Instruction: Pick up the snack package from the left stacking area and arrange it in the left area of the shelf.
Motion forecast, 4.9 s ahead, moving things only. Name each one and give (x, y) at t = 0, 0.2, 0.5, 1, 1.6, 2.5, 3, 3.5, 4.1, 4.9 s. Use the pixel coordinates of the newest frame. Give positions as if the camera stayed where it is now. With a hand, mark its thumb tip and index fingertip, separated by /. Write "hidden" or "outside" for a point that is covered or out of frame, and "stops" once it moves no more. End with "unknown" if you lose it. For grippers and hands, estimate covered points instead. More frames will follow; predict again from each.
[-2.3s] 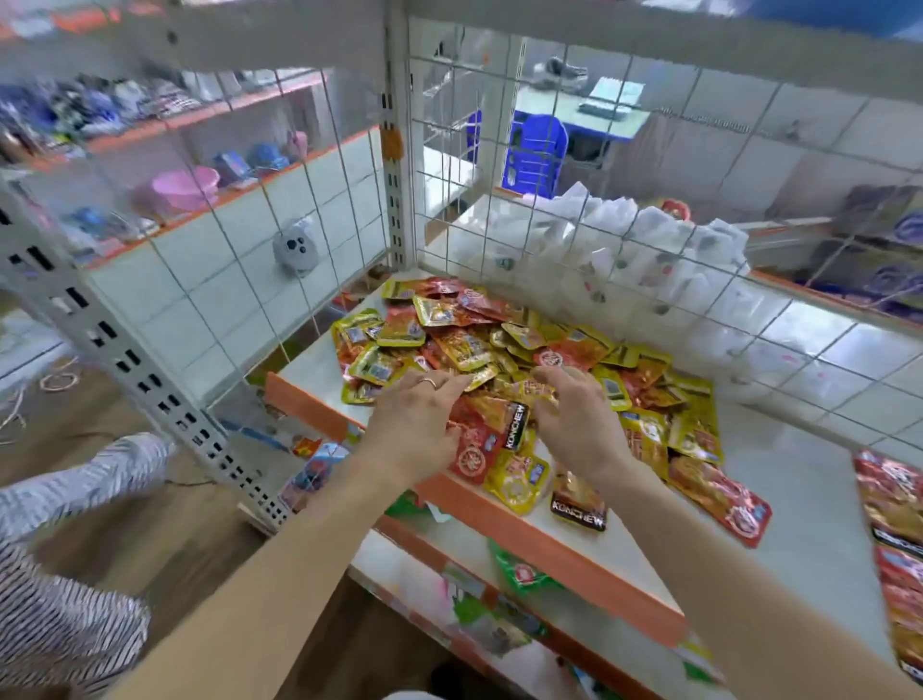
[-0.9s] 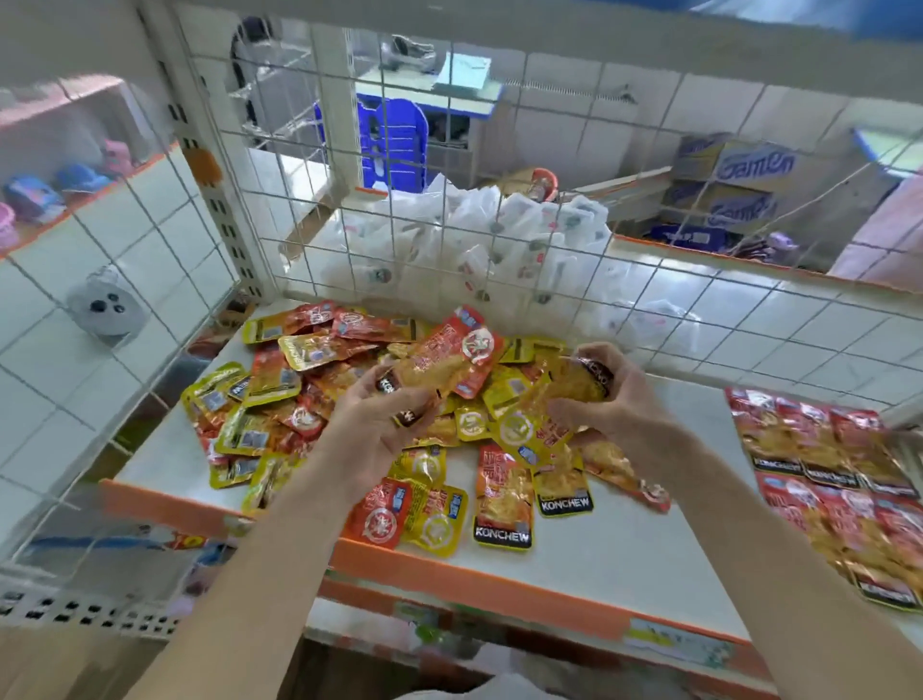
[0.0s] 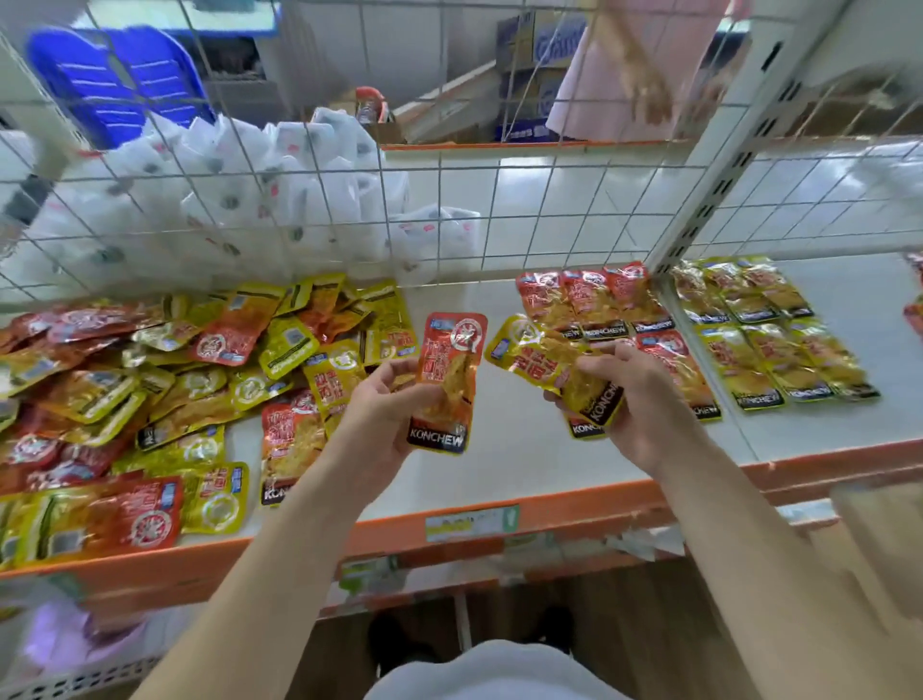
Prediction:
red snack packet: (446, 381) (492, 377) (536, 393) (542, 412) (513, 368) (504, 308) stops
yellow snack packet: (552, 368) (592, 367) (631, 394) (621, 410) (599, 393) (606, 386) (700, 390) outside outside (866, 337)
left hand: (452, 399)/(433, 366) (489, 385)/(482, 364) (537, 396)/(526, 387) (546, 418)/(535, 404) (535, 406)/(522, 377) (519, 340)/(508, 304) (590, 369)/(584, 323) (867, 473)/(851, 411) (904, 431)/(873, 382) (857, 402)/(807, 367)
right hand: (573, 360)/(571, 352) (622, 352)/(604, 362) (661, 399)/(649, 368) (633, 404)/(630, 407) (612, 391)/(606, 392) (620, 389)/(614, 377) (723, 401)/(716, 378) outside outside (890, 366)/(879, 340)

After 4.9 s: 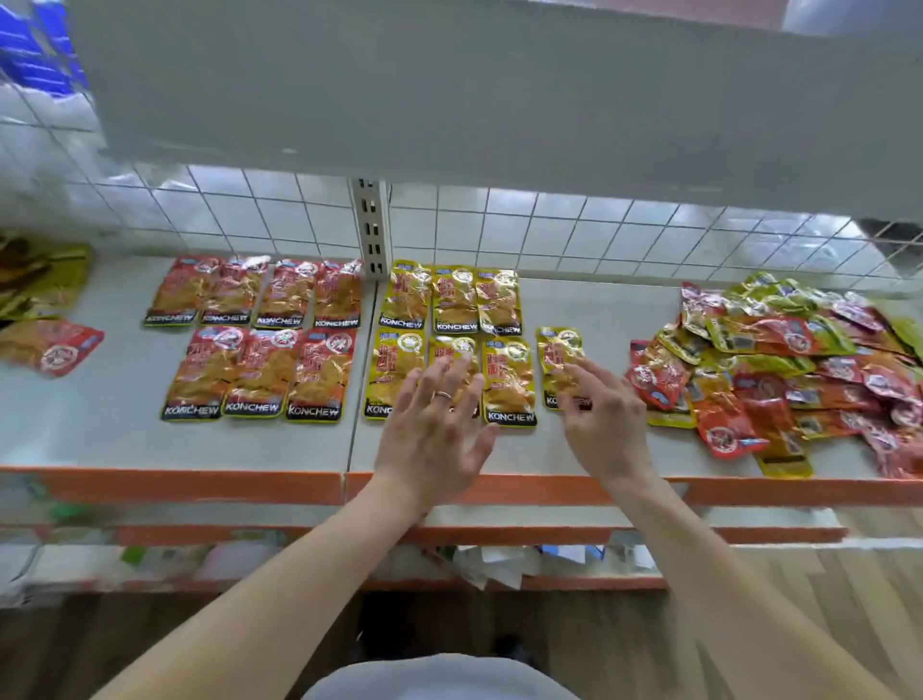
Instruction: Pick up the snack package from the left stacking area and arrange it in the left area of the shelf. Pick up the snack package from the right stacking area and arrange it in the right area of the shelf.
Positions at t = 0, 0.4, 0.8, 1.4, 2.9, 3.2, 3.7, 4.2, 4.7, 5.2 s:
yellow snack packet: (562, 365) (549, 319) (544, 302) stops
yellow snack packet: (917, 338) (917, 338) (917, 338) (917, 338) (917, 338) (917, 338) outside (909, 401) (853, 397) (794, 406)
red snack packet: hidden hidden hidden outside outside outside outside outside outside (829, 418)
left hand: (489, 427)/(472, 386) (495, 431)/(488, 383) (492, 437)/(496, 390) (487, 440)/(487, 388) (803, 457)/(793, 407) (826, 452)/(807, 417) (893, 423)/(883, 397) (898, 384)/(901, 382) (879, 397)/(824, 381) (800, 418)/(798, 407)
right hand: (562, 397)/(567, 369) (535, 361)/(538, 329) (531, 342)/(531, 313) (606, 438)/(601, 394) outside outside outside outside outside (890, 415)/(869, 399)

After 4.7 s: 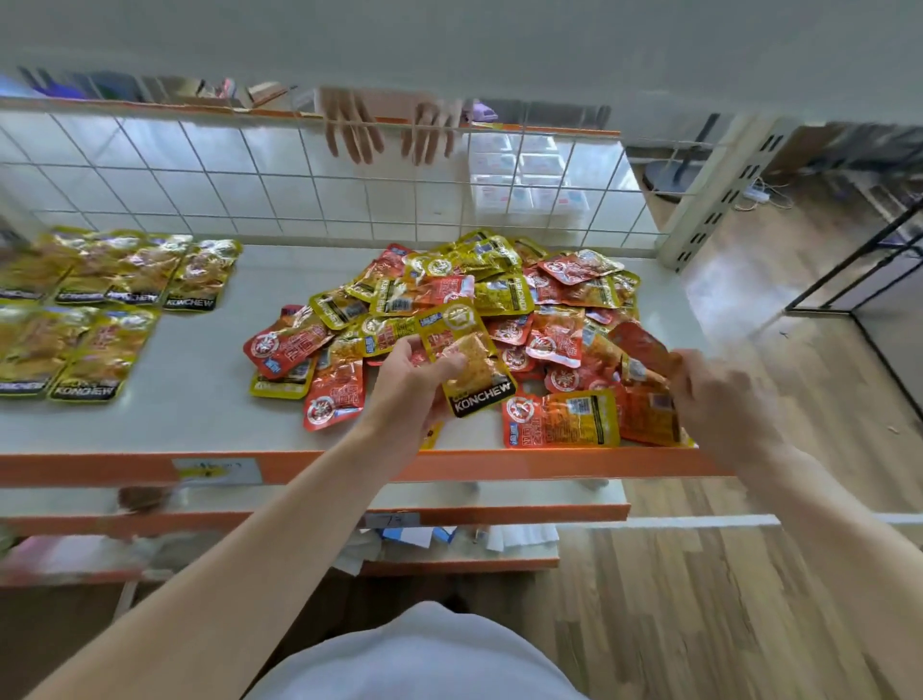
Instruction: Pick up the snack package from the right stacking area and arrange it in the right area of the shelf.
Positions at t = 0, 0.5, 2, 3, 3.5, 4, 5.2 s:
yellow snack packet: (464, 358) (342, 367) (166, 354) stops
red snack packet: (645, 351) (425, 382) (211, 373) (207, 379) outside outside outside
left hand: (468, 356)/(445, 342) (338, 380)/(342, 368) (164, 396)/(165, 371) (24, 414)/(20, 374) outside outside outside
right hand: (681, 366)/(680, 366) (431, 374)/(438, 358) (182, 375)/(220, 338) (184, 387)/(194, 369) outside outside outside

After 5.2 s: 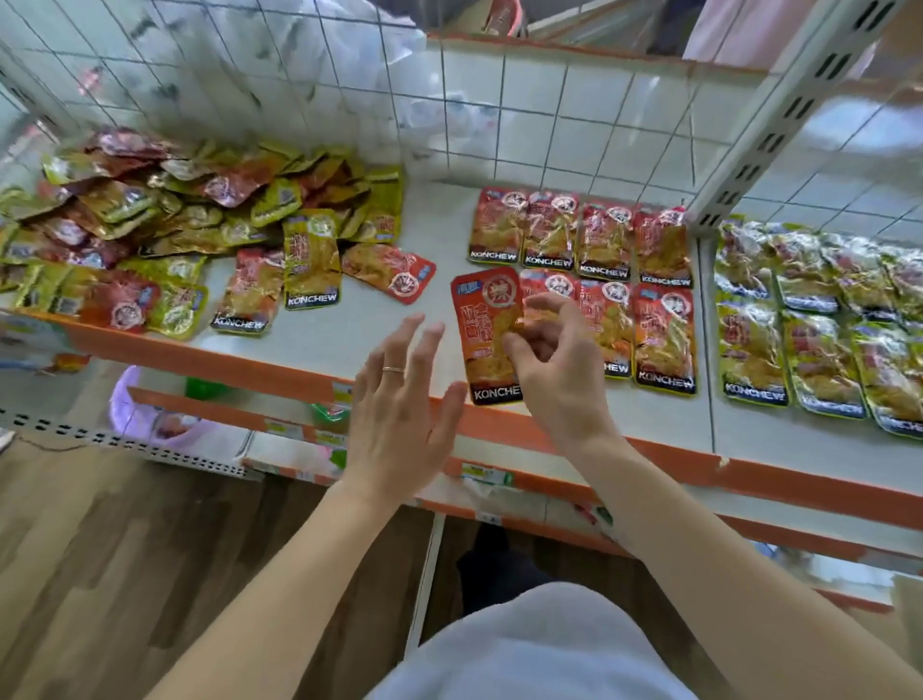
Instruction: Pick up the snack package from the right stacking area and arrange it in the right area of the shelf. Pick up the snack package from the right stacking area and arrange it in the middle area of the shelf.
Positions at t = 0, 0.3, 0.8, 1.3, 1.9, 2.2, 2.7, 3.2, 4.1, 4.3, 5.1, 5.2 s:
red snack packet: (492, 335) (481, 306) stops
red snack packet: (388, 270) (388, 270) (388, 270) (388, 270) (388, 270) (388, 270) (388, 270) (368, 247) (347, 241) (358, 188) (423, 243) (424, 229)
yellow snack packet: (312, 258) (312, 258) (312, 258) (312, 258) (312, 258) (312, 258) (312, 258) (310, 244) (216, 234) (216, 224) (324, 250) (329, 248)
left hand: (457, 380)/(435, 327) (462, 342)/(446, 298) (479, 348)/(480, 301) (468, 341)/(484, 307) (483, 342)/(491, 304) (481, 336)/(480, 297) (330, 295)/(312, 249) (337, 299)/(300, 259) (204, 219)/(205, 203) (202, 214)/(206, 199) (331, 238)/(319, 217) (337, 238)/(320, 214)
right hand: (503, 332)/(524, 298) (482, 296)/(499, 268) (549, 344)/(555, 310) (526, 338)/(550, 310) (564, 345)/(574, 307) (554, 340)/(567, 306) (403, 293)/(407, 252) (345, 277)/(348, 240) (340, 211)/(339, 194) (352, 184)/(342, 171) (414, 242)/(426, 247) (411, 232)/(430, 240)

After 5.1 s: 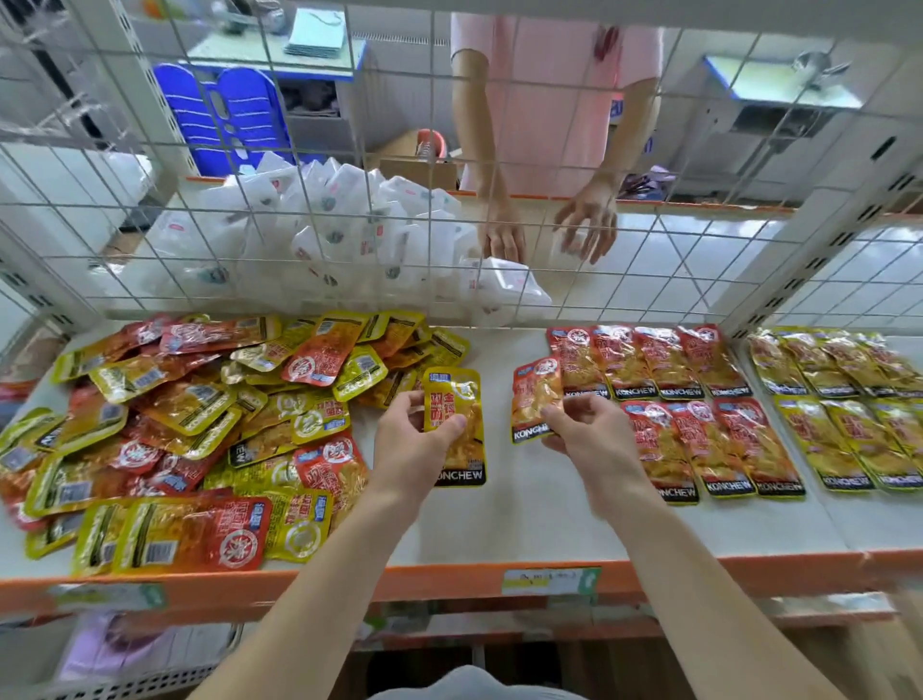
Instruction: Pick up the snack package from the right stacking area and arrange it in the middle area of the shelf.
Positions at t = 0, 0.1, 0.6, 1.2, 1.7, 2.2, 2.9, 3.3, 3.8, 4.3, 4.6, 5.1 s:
red snack packet: (537, 398) (534, 385) (520, 370) (531, 363) stops
yellow snack packet: (453, 426) (458, 423) (457, 420) (494, 429) (747, 538) outside outside outside outside outside outside outside
left hand: (464, 414)/(442, 393) (468, 412)/(445, 391) (468, 409)/(444, 388) (492, 422)/(485, 402) (752, 527)/(742, 502) outside outside outside outside outside outside outside
right hand: (543, 404)/(553, 406) (539, 395)/(552, 398) (516, 406)/(507, 382) (565, 427)/(565, 389) (851, 582)/(852, 507) outside outside outside outside outside outside outside

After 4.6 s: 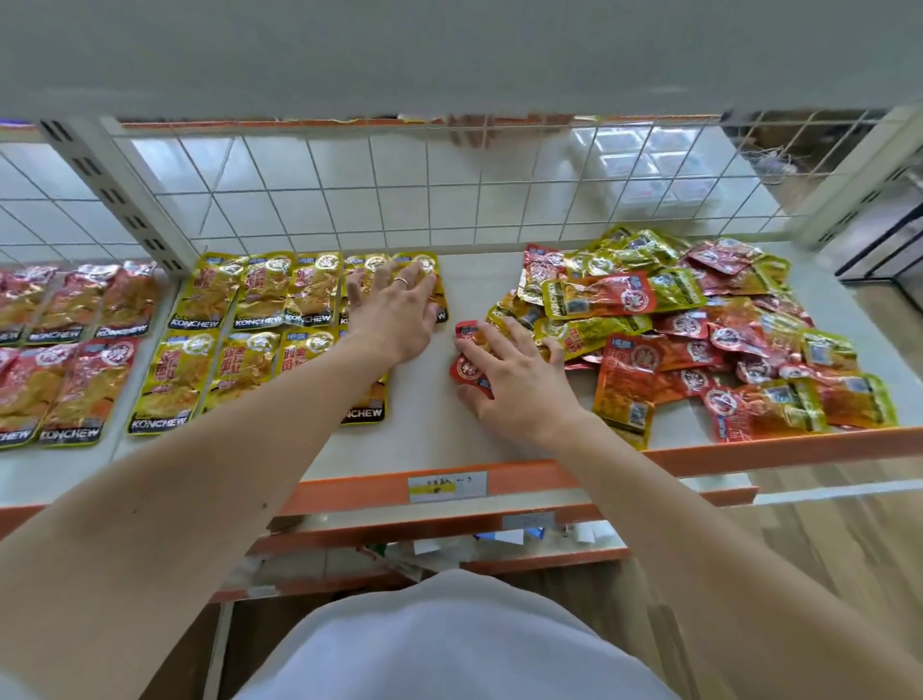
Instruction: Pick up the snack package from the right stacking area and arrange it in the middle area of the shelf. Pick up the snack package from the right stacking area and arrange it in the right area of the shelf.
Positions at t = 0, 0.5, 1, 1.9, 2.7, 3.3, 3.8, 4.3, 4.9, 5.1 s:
red snack packet: (598, 296) (598, 296) (610, 290) (380, 355) (231, 415) (274, 399) (285, 401) (290, 405) (291, 409) (282, 416)
yellow snack packet: (594, 333) (594, 333) (638, 320) (490, 350) (361, 395) (365, 404) (417, 382) (426, 376) (426, 389) (426, 389)
left hand: (433, 301)/(431, 270) (557, 321)/(556, 288) (613, 318)/(577, 279) (384, 358)/(382, 353) (211, 430)/(217, 404) (238, 396)/(273, 405) (259, 391)/(287, 411) (258, 387)/(281, 423) (258, 396)/(278, 409) (249, 410)/(273, 409)
right hand: (459, 381)/(459, 333) (617, 320)/(613, 312) (644, 310)/(659, 309) (527, 308)/(506, 335) (338, 418)/(358, 359) (365, 400)/(347, 391) (419, 379)/(442, 328) (408, 405)/(411, 363) (378, 326)/(395, 297) (369, 326)/(392, 299)

